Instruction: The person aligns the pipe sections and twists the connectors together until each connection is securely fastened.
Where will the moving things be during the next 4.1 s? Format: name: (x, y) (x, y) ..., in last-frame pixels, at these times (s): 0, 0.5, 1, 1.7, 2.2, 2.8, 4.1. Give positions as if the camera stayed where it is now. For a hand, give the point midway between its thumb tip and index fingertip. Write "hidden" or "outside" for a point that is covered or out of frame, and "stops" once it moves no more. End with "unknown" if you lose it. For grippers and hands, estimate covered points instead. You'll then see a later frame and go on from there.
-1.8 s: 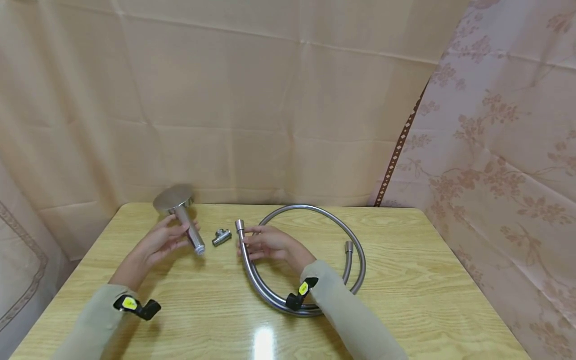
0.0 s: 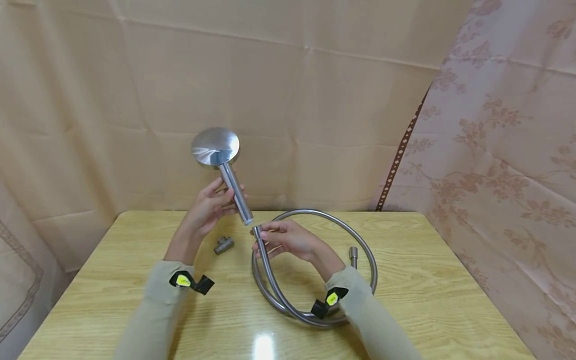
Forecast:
chrome shower head: (225, 169) (233, 167) (237, 168) stops
left hand: (236, 180) (243, 178) (246, 180) (248, 182) (252, 186) stops

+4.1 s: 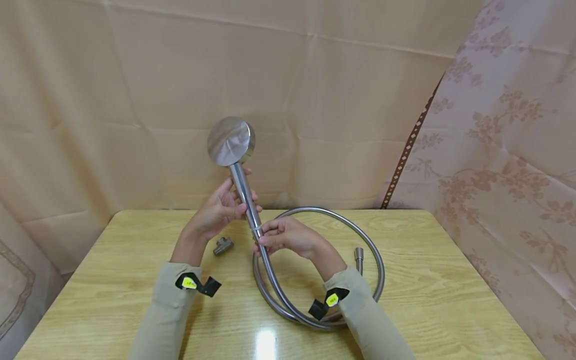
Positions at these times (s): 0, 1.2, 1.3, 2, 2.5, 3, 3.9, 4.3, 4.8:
chrome shower head: (236, 168) (234, 166) (233, 167) (230, 167) (233, 169) (227, 171) (224, 172) stops
left hand: (251, 189) (250, 189) (251, 190) (251, 193) (252, 195) (246, 199) (246, 202) stops

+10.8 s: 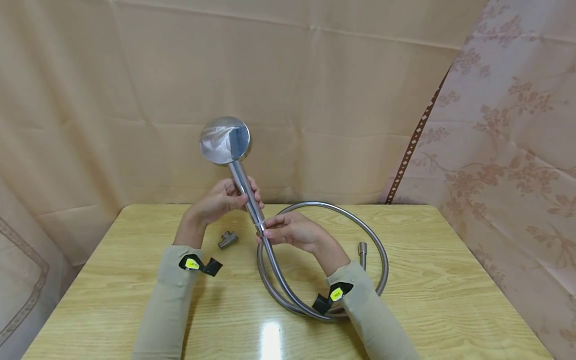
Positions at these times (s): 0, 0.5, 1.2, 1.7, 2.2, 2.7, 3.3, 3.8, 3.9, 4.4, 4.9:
chrome shower head: (236, 165) (236, 166) (227, 172) stops
left hand: (255, 195) (255, 197) (250, 206) stops

